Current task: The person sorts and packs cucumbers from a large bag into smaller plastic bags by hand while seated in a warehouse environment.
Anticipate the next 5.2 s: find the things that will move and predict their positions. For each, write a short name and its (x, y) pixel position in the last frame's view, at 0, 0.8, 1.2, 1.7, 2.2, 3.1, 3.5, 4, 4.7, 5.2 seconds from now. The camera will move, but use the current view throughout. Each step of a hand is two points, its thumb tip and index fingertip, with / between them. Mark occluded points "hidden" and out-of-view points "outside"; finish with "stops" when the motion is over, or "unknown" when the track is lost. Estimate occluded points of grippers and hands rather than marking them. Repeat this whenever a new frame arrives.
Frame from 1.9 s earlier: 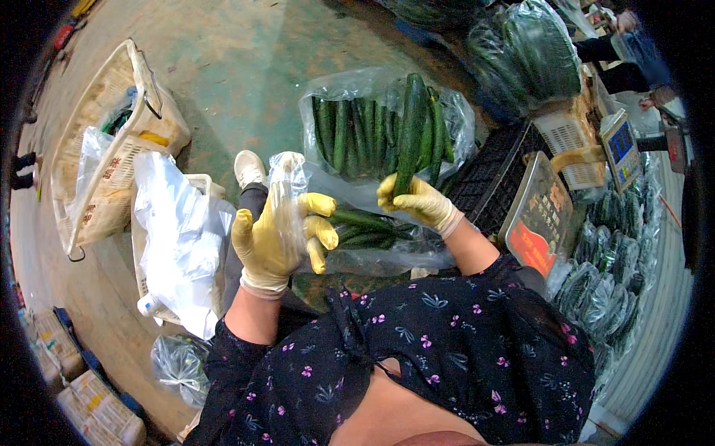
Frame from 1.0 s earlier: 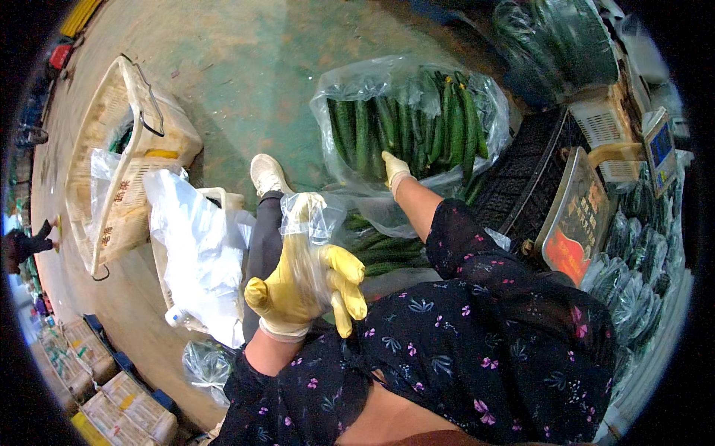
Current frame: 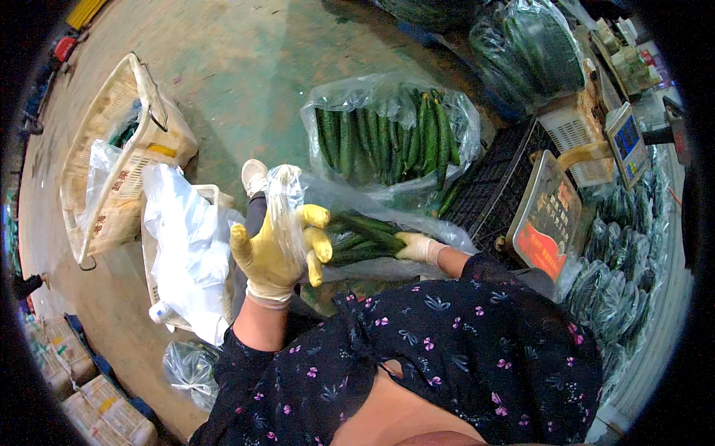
small clear plastic bag: (363, 232) (351, 211) (367, 236) (373, 242) (352, 216) (361, 243) (365, 236) (372, 240) (379, 239) (379, 239)
curved green cucumber: (414, 145) (408, 146) (432, 111) (369, 233) (369, 233) hidden hidden hidden hidden hidden
green cucumber with yellow tip: hidden hidden hidden (408, 151) (418, 127) (439, 196) (370, 236) hidden hidden hidden
left hand: (222, 230)/(291, 172) (232, 250)/(303, 181) (239, 235)/(296, 173) (227, 237)/(302, 180) (222, 245)/(310, 188) (232, 233)/(291, 173) (232, 246)/(300, 183) (283, 194)/(329, 169) (297, 187)/(349, 193) (290, 194)/(344, 200)
right hand: (395, 258)/(393, 242) (398, 131)/(392, 111) (488, 133)/(460, 113) (450, 241)/(434, 225) (400, 154)/(418, 129) (393, 244)/(379, 233) (407, 250)/(395, 242) (406, 238)/(399, 232) (427, 231)/(421, 231) (422, 230)/(418, 227)

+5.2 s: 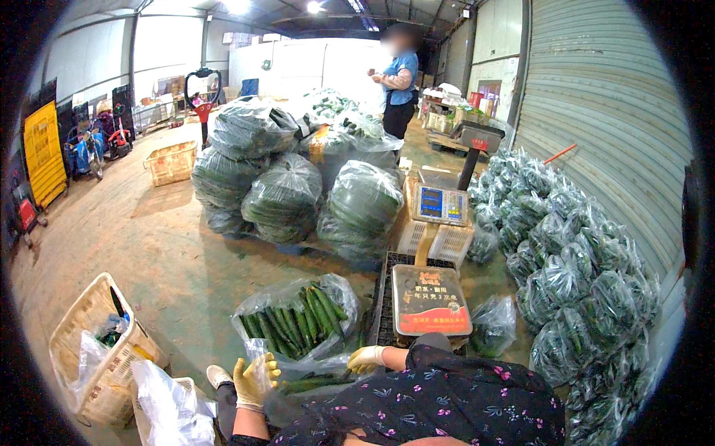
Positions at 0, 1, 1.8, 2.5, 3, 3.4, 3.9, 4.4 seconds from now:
left hand: (236, 358)/(269, 356) (239, 360)/(276, 362) (237, 369)/(276, 368) (237, 373)/(277, 371) (235, 380)/(274, 370) (236, 372)/(278, 362) (205, 372)/(246, 365) (194, 370)/(235, 361)
right hand: (346, 368)/(346, 370) (348, 371)/(349, 374) (347, 372)/(349, 376) (346, 372)/(350, 376) (341, 373)/(341, 375) (318, 390)/(315, 391) (363, 340)/(362, 324) (358, 347)/(357, 340)

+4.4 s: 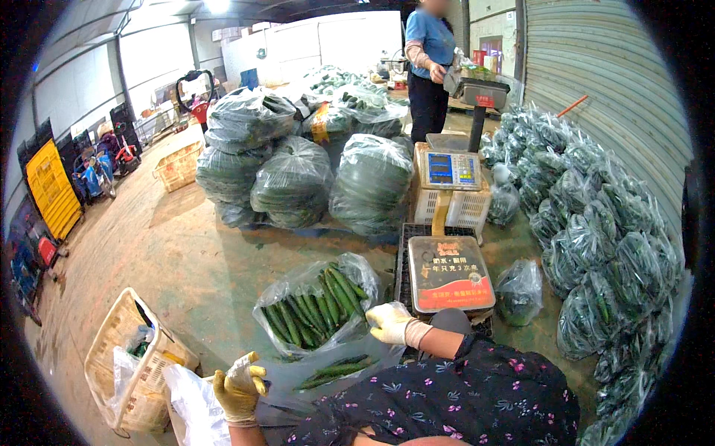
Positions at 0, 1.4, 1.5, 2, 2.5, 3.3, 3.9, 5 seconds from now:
small clear plastic bag: (330, 368) (337, 361) (338, 362) (347, 354) (353, 353) (365, 352) stops
left hand: (211, 370)/(251, 357) (235, 369)/(263, 368) (236, 370)/(259, 372) (263, 348)/(282, 355) (289, 330)/(317, 343) (289, 330)/(313, 338) (283, 335)/(310, 342) (288, 353)/(298, 349)
right hand: (374, 330)/(373, 322) (377, 328)/(386, 323) (378, 329)/(386, 324) (390, 347)/(392, 343) (382, 358)/(381, 356) (426, 294)/(425, 288) (427, 307)/(436, 286) (417, 308)/(427, 291)

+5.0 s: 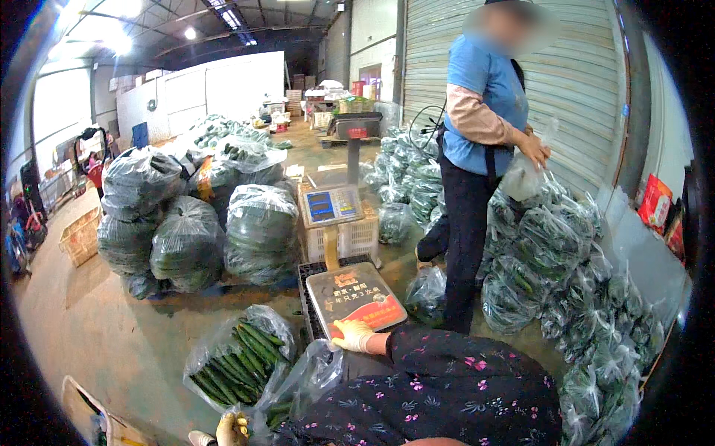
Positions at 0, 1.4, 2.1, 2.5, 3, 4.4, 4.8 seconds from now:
small clear plastic bag: (296, 390) (295, 394) (280, 415) (275, 409) (243, 408) (237, 399) (245, 396)
left hand: (230, 413)/(238, 407) (220, 420)/(225, 410) (191, 430)/(215, 421) (220, 398)/(242, 398) (246, 395)/(265, 394) (238, 399)/(251, 396) (232, 396)/(251, 395)
right hand: (334, 341)/(338, 322) (339, 334)/(341, 318) (342, 412)/(341, 403) (264, 383)/(256, 385) (243, 343)/(247, 361) (226, 378)/(230, 369) (211, 342)/(220, 342)

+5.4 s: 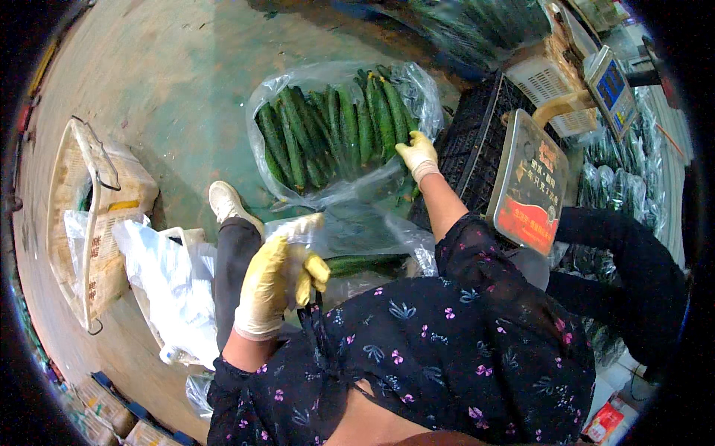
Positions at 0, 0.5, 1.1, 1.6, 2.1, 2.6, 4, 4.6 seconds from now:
small clear plastic bag: (357, 251) (380, 253) (398, 270) (392, 274) (376, 295) (358, 290) (319, 256) (312, 247)
green cucumber with yellow tip: (397, 115) (326, 136) (497, 149) (492, 141) (393, 216) (363, 259) hidden hidden
green cucumber: hidden hidden hidden hidden hidden (334, 171) (351, 117) (351, 132)
left hand: (277, 235)/(316, 224) (250, 218)/(301, 198) (243, 212)/(301, 183) (224, 228)/(294, 195) (220, 253)/(299, 202) (210, 277)/(300, 223) (234, 287)/(330, 229) (212, 275)/(305, 215)
right hand: (397, 143)/(412, 132) (343, 164)/(350, 159) (488, 155)/(470, 152) (483, 152)/(459, 141) (365, 266)/(347, 230) (379, 240)/(364, 229) (361, 140)/(373, 128) (349, 141)/(354, 143)

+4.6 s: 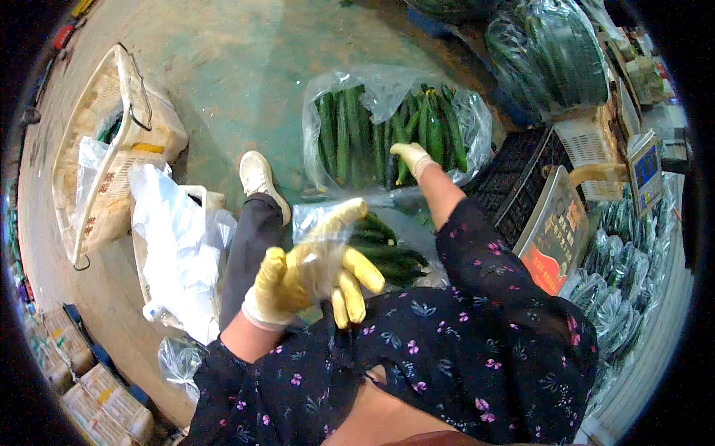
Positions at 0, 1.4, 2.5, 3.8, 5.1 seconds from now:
small clear plastic bag: (374, 245) (381, 269) (369, 265) (377, 253) (365, 277)
green cucumber: (400, 139) (391, 240) (389, 226) (385, 219) (375, 268)
left hand: (267, 252)/(362, 210) (207, 263)/(340, 206) (198, 254)/(327, 195) (227, 253)/(337, 208) (251, 231)/(351, 207)
right hand: (393, 147)/(396, 151) (414, 196)/(382, 179) (401, 248)/(391, 238) (397, 248)/(393, 245) (358, 32)/(335, 22)

